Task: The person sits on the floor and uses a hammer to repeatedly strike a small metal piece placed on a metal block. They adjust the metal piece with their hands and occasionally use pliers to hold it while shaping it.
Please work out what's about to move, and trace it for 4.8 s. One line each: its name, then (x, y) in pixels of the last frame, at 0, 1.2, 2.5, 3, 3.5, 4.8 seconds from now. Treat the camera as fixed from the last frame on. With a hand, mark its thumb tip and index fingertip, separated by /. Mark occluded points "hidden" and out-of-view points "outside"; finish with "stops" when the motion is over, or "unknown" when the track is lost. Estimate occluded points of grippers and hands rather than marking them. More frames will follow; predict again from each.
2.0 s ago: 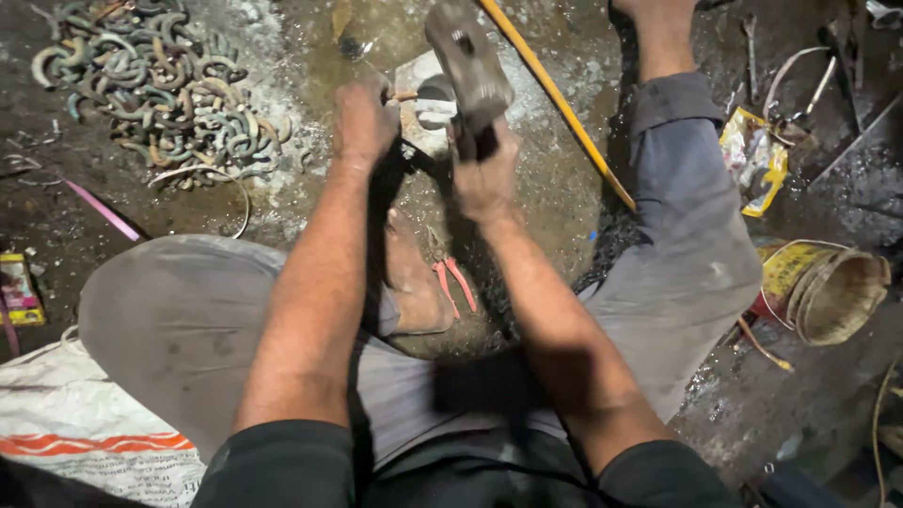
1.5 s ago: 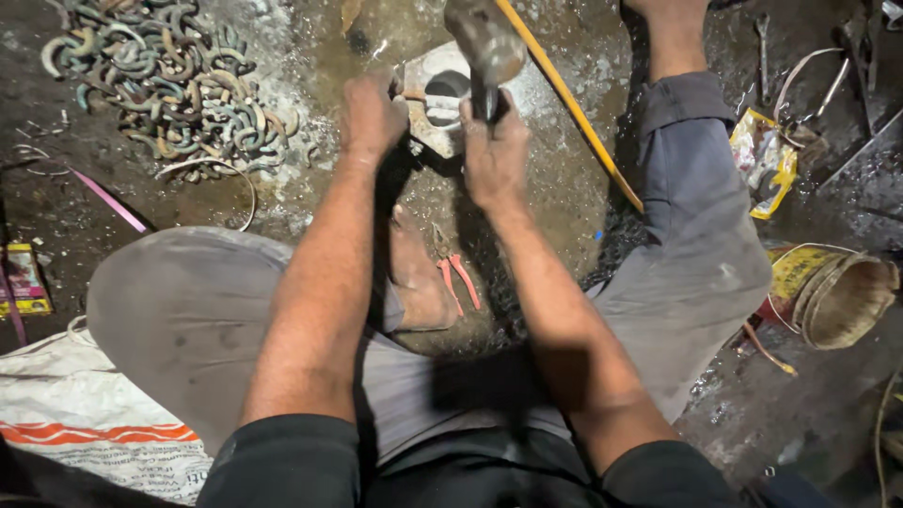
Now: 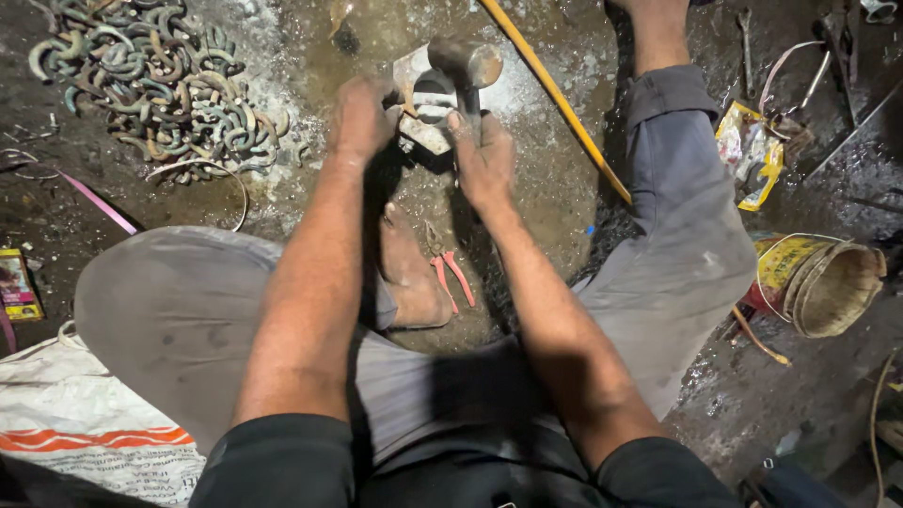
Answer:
metal hammer: (467, 76) (447, 107) (447, 73) (454, 80) stops
right hand: (450, 116)/(466, 139) (442, 139)/(458, 148) stops

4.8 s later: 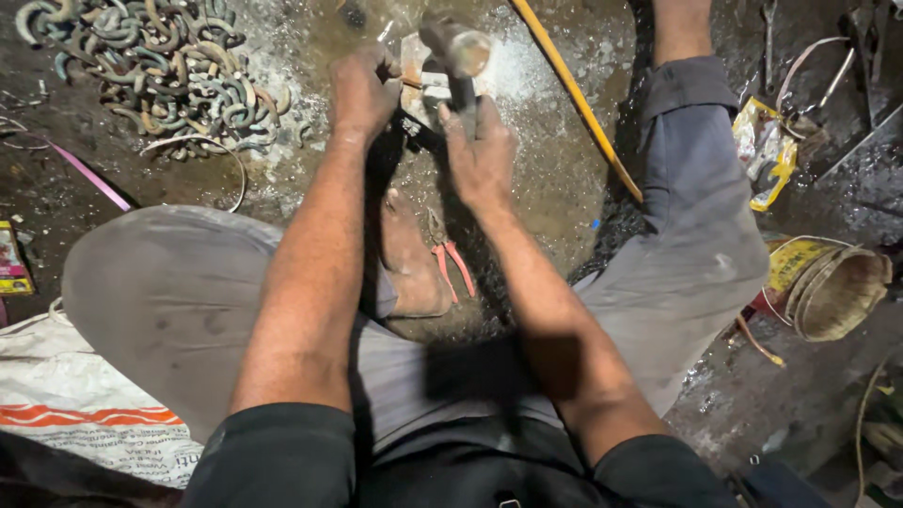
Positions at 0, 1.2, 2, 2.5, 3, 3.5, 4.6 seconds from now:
metal hammer: (457, 59) hidden (437, 180) stops
small curved metal piece: (409, 82) (473, 92) (467, 86) (454, 106) (463, 87) (464, 83) (468, 80)
left hand: (394, 76)/(393, 70) (467, 117)/(465, 112) (411, 74)/(387, 41) (416, 76)/(396, 47) (419, 83)/(404, 63) (450, 85)/(457, 67) (456, 88)/(451, 69)
right hand: (446, 116)/(461, 121) (476, 104)/(474, 93) (454, 108)/(465, 100) (450, 116)/(456, 106) (455, 105)/(466, 101) (462, 92)/(469, 84) (472, 97)/(482, 94)

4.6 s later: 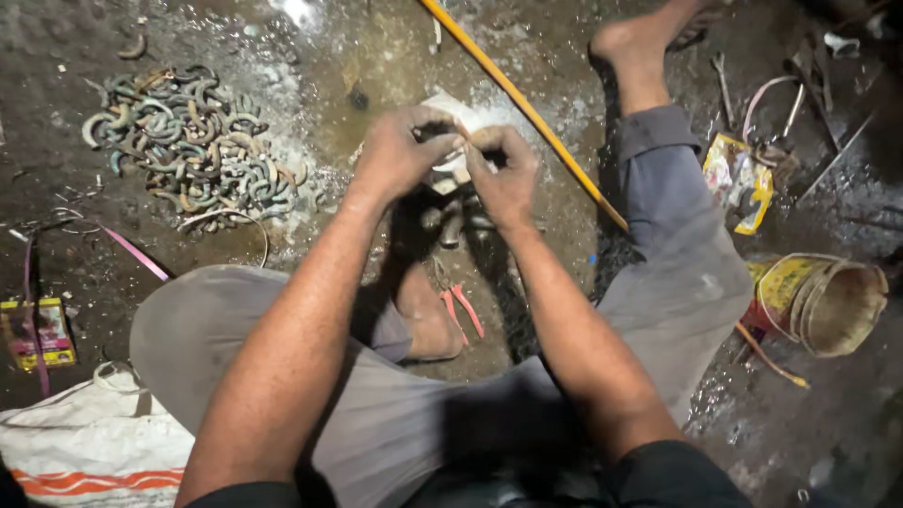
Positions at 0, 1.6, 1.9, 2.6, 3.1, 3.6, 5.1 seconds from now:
small curved metal piece: (464, 134) hidden (537, 209) (516, 214) (538, 220) hidden hidden
right hand: (469, 148)/(477, 144) (502, 212)/(507, 205) (541, 190)/(545, 186) (512, 191)/(515, 188) (535, 203)/(538, 201) (523, 211)/(528, 203) (480, 207)/(482, 195)

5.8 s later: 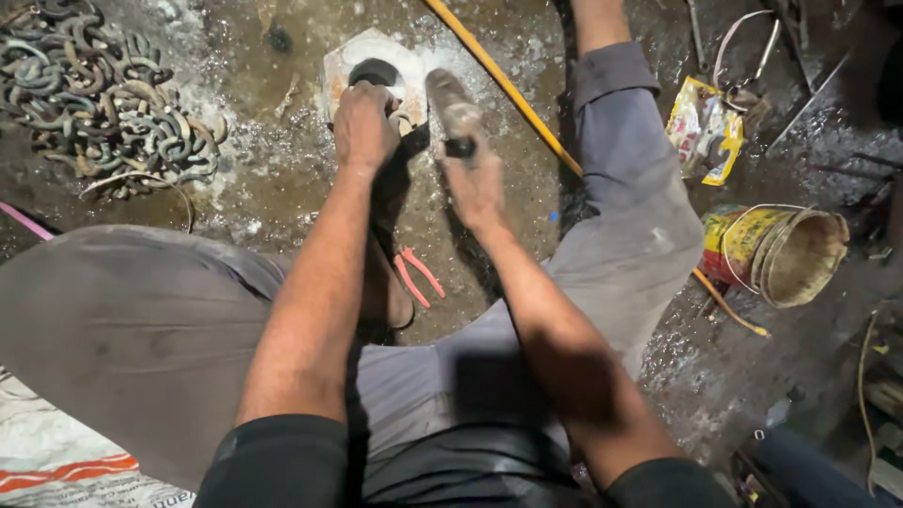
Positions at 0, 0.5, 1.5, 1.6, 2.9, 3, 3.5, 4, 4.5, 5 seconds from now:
metal hammer: (454, 116) (544, 148) (512, 89) (472, 116) (365, 163) (368, 157) (365, 153) (363, 157) (365, 159) (348, 145)
small curved metal piece: (394, 104) (393, 117) (394, 118) (396, 120) (352, 150) (354, 146) hidden hidden hidden hidden
left hand: (390, 118)/(387, 110) (387, 115)/(387, 112) (386, 118)/(391, 109) (392, 120)/(392, 113) (361, 155)/(351, 143) (365, 153)/(358, 140) (361, 162)/(358, 138) (354, 152)/(357, 129) (359, 157)/(366, 136) (367, 166)/(365, 146)
right hand: (441, 152)/(450, 140) (484, 154)/(473, 150) (471, 139)/(475, 154) (447, 146)/(457, 150) (375, 202)/(383, 206) (374, 201)/(384, 204) (383, 195)/(396, 199) (381, 199)/(392, 204) (384, 202)/(395, 205) (384, 199)/(396, 198)

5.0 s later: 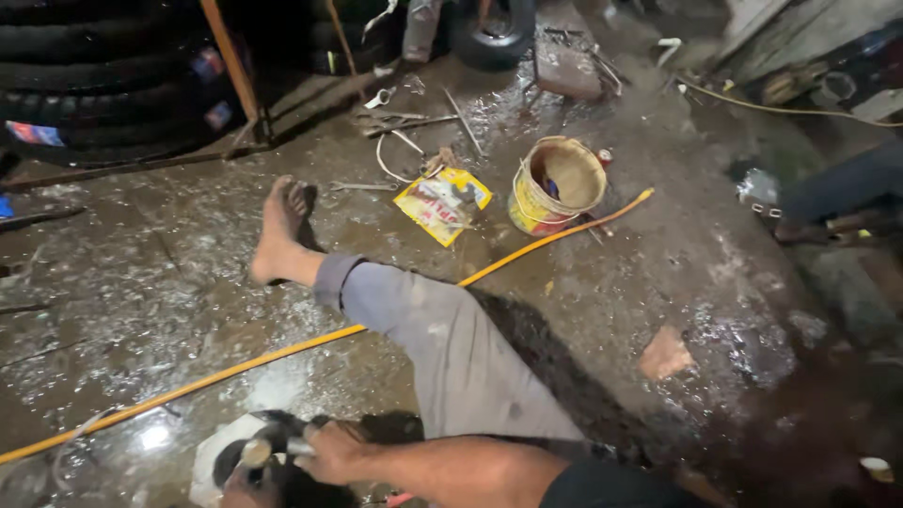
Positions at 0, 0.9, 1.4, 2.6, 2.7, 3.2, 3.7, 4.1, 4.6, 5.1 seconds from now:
metal hammer: (272, 449) (286, 431) (329, 382) (306, 431) (298, 430) (271, 446) (269, 465) (267, 443) (268, 449) (304, 425)
left hand: (294, 445)/(281, 435) (272, 433)/(256, 428) (302, 431)/(289, 423) (295, 442)/(282, 438) (296, 438)/(286, 434) (293, 455)/(280, 445) (291, 450)/(280, 438) (287, 452)/(278, 443) (281, 452)/(269, 444) (281, 451)/(269, 445)
right hand: (316, 457)/(328, 439) (310, 447)/(319, 424) (330, 439)/(321, 396) (316, 451)/(333, 440) (310, 450)/(330, 440) (296, 464)/(318, 451) (309, 474)/(326, 450) (288, 468)/(294, 435) (289, 471)/(298, 445) (313, 451)/(335, 442)

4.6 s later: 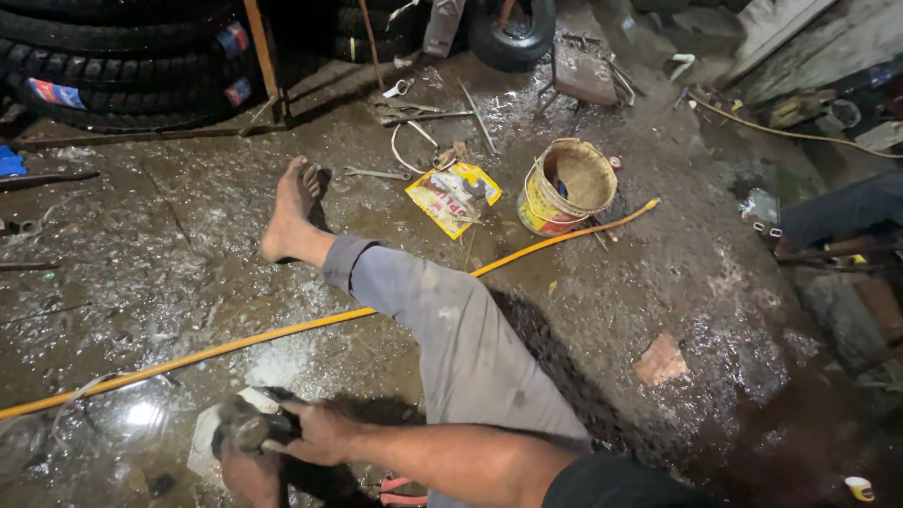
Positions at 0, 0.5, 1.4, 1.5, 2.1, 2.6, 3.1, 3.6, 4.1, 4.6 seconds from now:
metal hammer: (255, 423) (292, 405) (253, 478) (377, 426) stops
small curved metal piece: hidden (264, 420) hidden hidden hidden hidden hidden hidden (301, 388) (280, 412)
left hand: (267, 431)/(254, 422) (266, 430)/(254, 424) (319, 399)/(306, 399) (308, 400)/(296, 401) (299, 365)/(287, 367) (289, 371)/(276, 372) (312, 353)/(301, 353) (300, 383)/(288, 381) (293, 392)/(285, 389) (274, 424)/(264, 418)
right hand: (276, 446)/(286, 422) (300, 430)/(322, 424) (254, 467)/(256, 446) (249, 460)/(255, 445) (290, 397)/(280, 383) (305, 382)/(304, 358) (320, 367)/(330, 353) (322, 377)/(318, 368) (317, 385)/(314, 377) (293, 414)/(294, 405)

